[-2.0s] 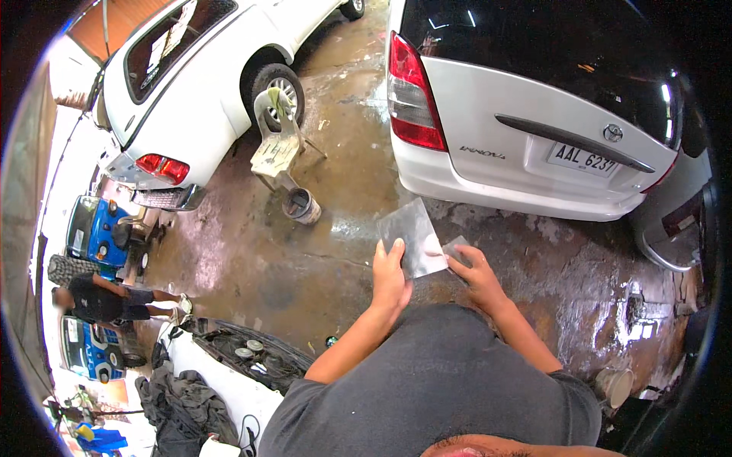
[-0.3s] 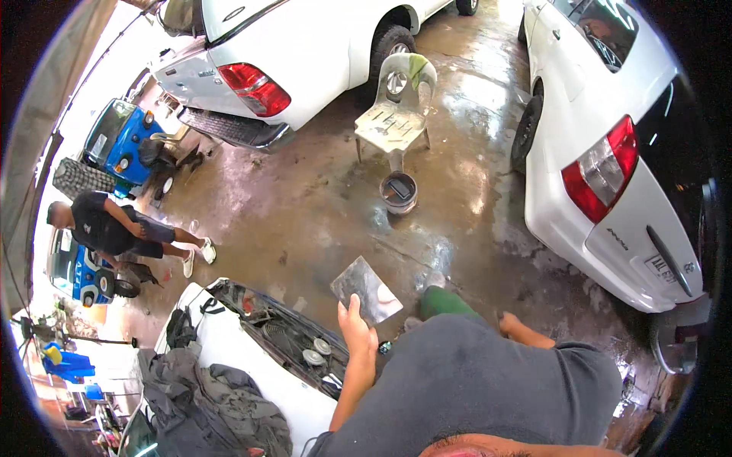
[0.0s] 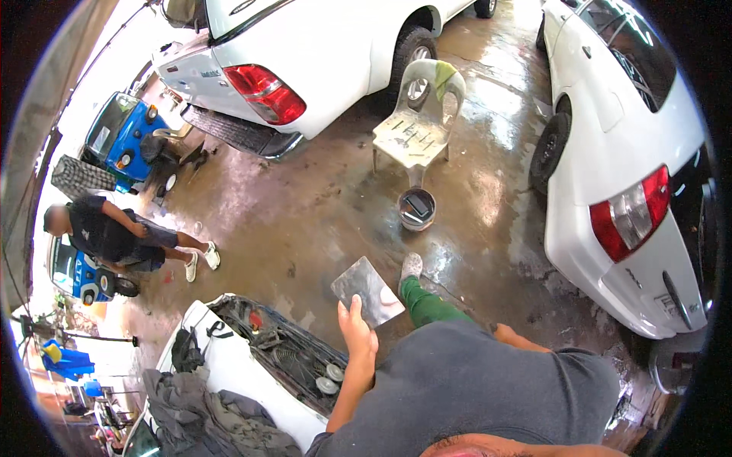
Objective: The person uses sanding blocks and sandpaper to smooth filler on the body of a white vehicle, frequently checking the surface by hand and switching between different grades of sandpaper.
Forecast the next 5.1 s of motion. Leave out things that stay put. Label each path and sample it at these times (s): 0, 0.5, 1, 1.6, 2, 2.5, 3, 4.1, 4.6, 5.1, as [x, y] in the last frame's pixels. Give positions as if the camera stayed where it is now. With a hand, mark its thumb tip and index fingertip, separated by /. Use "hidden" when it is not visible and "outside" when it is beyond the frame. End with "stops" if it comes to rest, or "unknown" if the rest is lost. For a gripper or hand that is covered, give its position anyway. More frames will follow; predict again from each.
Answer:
metal filler spreader with dark patch: [367, 292] [324, 189] [320, 127] [265, 111] [264, 116] [261, 123] [271, 124] [271, 125] [259, 134] [284, 132]
light grey metal filler spreader: hidden [452, 209] [338, 97] [271, 87] [275, 92] [263, 103] hidden [277, 100] [263, 110] [297, 106]
left hand: [355, 297]/[351, 289] [312, 192]/[310, 189] [309, 127]/[314, 122] [258, 112]/[263, 105] [256, 116]/[261, 111] [254, 118]/[258, 116] [268, 113]/[274, 111] [265, 124]/[271, 118] [253, 135]/[257, 128] [279, 129]/[287, 124]
right hand: [490, 333]/[494, 328] [454, 204]/[457, 201] [353, 98]/[352, 94] [258, 25]/[269, 7] outside outside [203, 9]/outside outside outside [390, 198]/[407, 200]

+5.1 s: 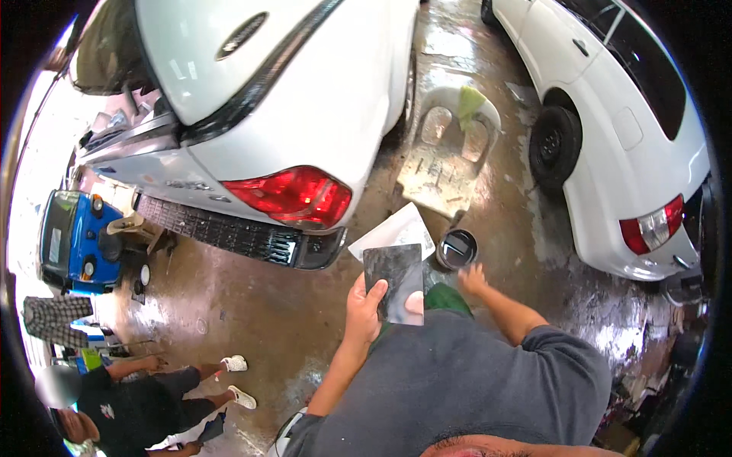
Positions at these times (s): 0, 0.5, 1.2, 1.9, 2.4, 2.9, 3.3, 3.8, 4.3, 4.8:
metal filler spreader with dark patch: [393, 283] [511, 290] [589, 390] [640, 343] [645, 350] [667, 345] [674, 340] [666, 391] hidden hidden
light grey metal filler spreader: [392, 234] [530, 253] [605, 387] [578, 407] [608, 398] [627, 390] [602, 397] [654, 411] [642, 433] hidden
left hand: [385, 282]/[385, 266] [506, 287]/[508, 274] [597, 385]/[597, 378] [643, 338]/[640, 340] [649, 347]/[645, 346] [670, 343]/[665, 345] [677, 337]/[673, 340] [670, 387]/[668, 388] unknown
right hand: [456, 268]/[468, 261] [485, 371]/[476, 369] [601, 398]/[604, 382] [578, 408]/[574, 406] [496, 396]/[495, 396] [623, 393]/[621, 392] [604, 393]/[601, 394] [651, 409]/[655, 409] [642, 428]/[646, 427] unknown

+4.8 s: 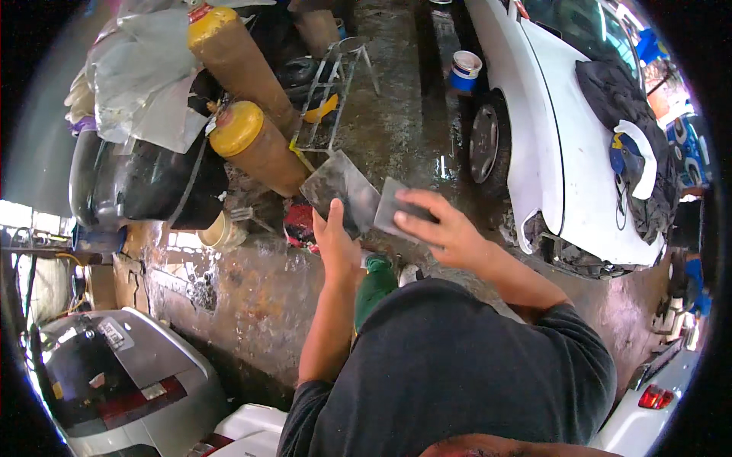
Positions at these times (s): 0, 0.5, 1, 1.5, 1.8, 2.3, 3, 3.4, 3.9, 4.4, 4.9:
metal filler spreader with dark patch: [341, 194] [336, 148] [297, 120] [285, 125] [246, 108] [250, 201] [307, 247] [286, 208] [292, 125] [352, 133] [433, 184]
light grey metal filler spreader: [403, 210] [409, 167] [368, 127] [330, 116] [310, 105] [305, 109] [324, 139] [324, 129] [327, 93] [386, 156] [481, 189]
left hand: [334, 199]/[329, 185] [327, 154]/[320, 146] [290, 126]/[290, 119] [279, 130]/[279, 124] [242, 114]/[238, 117] [248, 203]/[244, 213] [305, 248]/[302, 265] [284, 210]/[282, 220] [278, 124]/[281, 130] [346, 131]/[349, 127] [423, 180]/[428, 175]
right hand: [423, 236]/[397, 217] [430, 187]/[402, 168] [377, 126]/[386, 120] [331, 112]/[335, 102] [310, 99]/[309, 89] [309, 104]/[304, 99] [332, 131]/[328, 130] [335, 122]/[332, 120] [345, 100]/[333, 87] [394, 183]/[369, 151] [480, 220]/[469, 189]

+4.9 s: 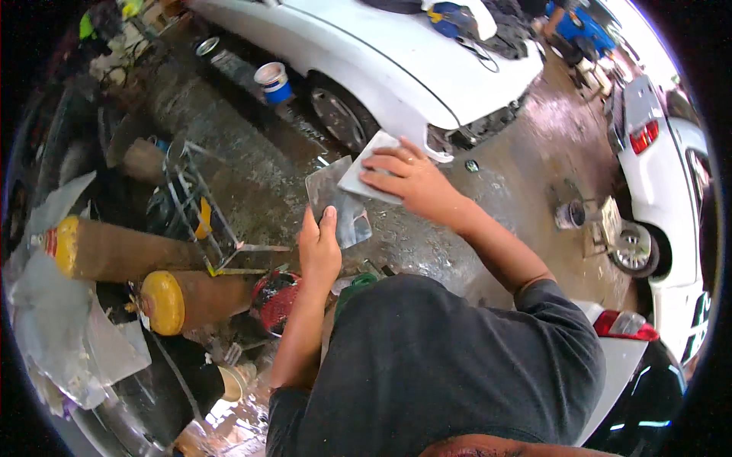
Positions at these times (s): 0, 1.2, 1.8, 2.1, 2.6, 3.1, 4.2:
metal filler spreader with dark patch: [337, 203] [487, 254] [469, 268] [475, 289] [478, 292] [490, 295] [448, 275]
light grey metal filler spreader: [375, 168] [522, 305] [509, 272] [512, 265] [498, 287] [542, 269] [480, 316]
left hand: [328, 210]/[327, 200] [487, 262]/[478, 245] [457, 273]/[448, 249] [470, 292]/[464, 272] [474, 291]/[472, 273] [491, 289]/[485, 268] [452, 244]/[465, 252]
right hand: [398, 190]/[367, 178] [507, 322]/[514, 318] [512, 280]/[514, 260] [524, 259]/[527, 224] [508, 274]/[508, 247] [540, 271]/[557, 232] [494, 311]/[481, 283]

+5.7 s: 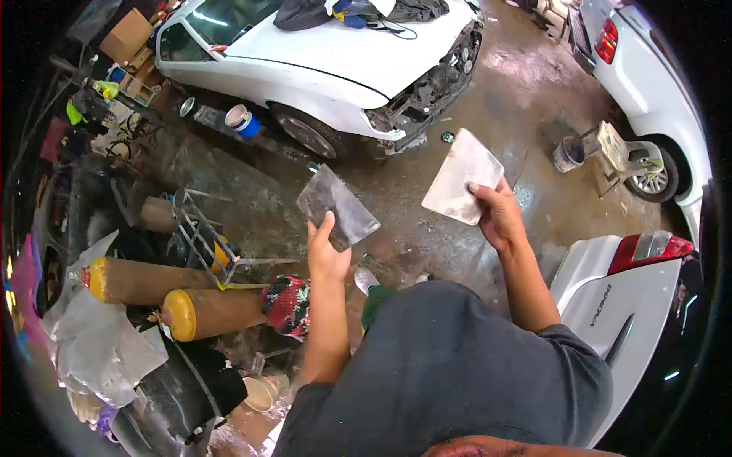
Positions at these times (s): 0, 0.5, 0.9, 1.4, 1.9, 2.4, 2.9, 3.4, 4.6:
metal filler spreader with dark patch: [337, 208] [368, 203] [376, 211] [361, 221] [373, 232] [348, 230] [332, 240] [309, 239] [365, 251]
light grey metal filler spreader: [462, 177] [423, 237] [427, 223] [452, 199] [414, 245] [412, 248] [424, 230] [403, 262] [364, 215]
left hand: [330, 212]/[322, 201] [354, 206]/[348, 198] [356, 216]/[350, 206] [348, 214]/[348, 197] [355, 225]/[357, 209] [332, 235]/[326, 225] [314, 246]/[311, 234] [296, 254]/[287, 238] [366, 256]/[360, 239]
right hand: [472, 184]/[473, 164] [422, 263]/[409, 248] [436, 240]/[420, 224] [459, 197]/[463, 182] [417, 243]/[424, 226] [423, 266]/[415, 252] [439, 239]/[425, 226] [411, 255]/[421, 241] [387, 211]/[377, 206]

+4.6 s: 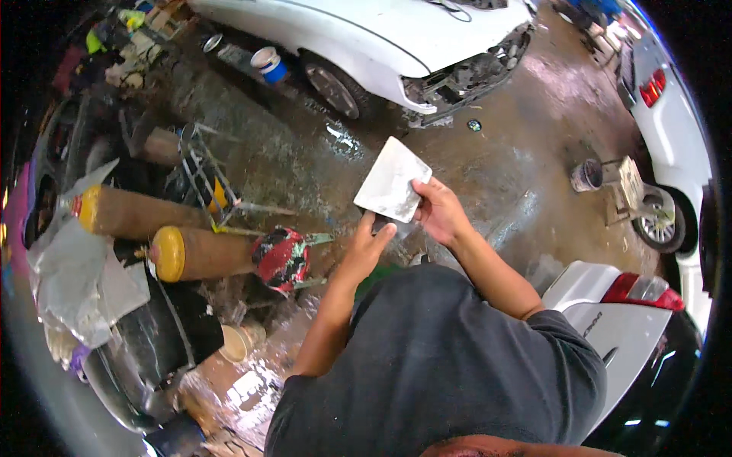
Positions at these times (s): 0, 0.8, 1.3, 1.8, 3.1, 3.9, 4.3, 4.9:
metal filler spreader with dark patch: [385, 217] [378, 193] hidden hidden [273, 257] [283, 251] [315, 207] [315, 213]
light grey metal filler spreader: [392, 179] [312, 187] [334, 192] [350, 178] [301, 195] [301, 201] [309, 220] [305, 226]
left hand: [387, 222]/[381, 204] [321, 205]/[328, 200] [328, 210]/[334, 198] [358, 205]/[365, 188] [308, 228]/[309, 194] [312, 235]/[312, 200] [316, 242]/[313, 202] [321, 245]/[313, 195]
right hand: [418, 181]/[408, 174] [391, 212]/[391, 197] [365, 233]/[361, 210] [338, 227]/[325, 198] [297, 253]/[276, 234] [304, 249]/[289, 228] [318, 239]/[306, 213] [315, 227]/[310, 203]

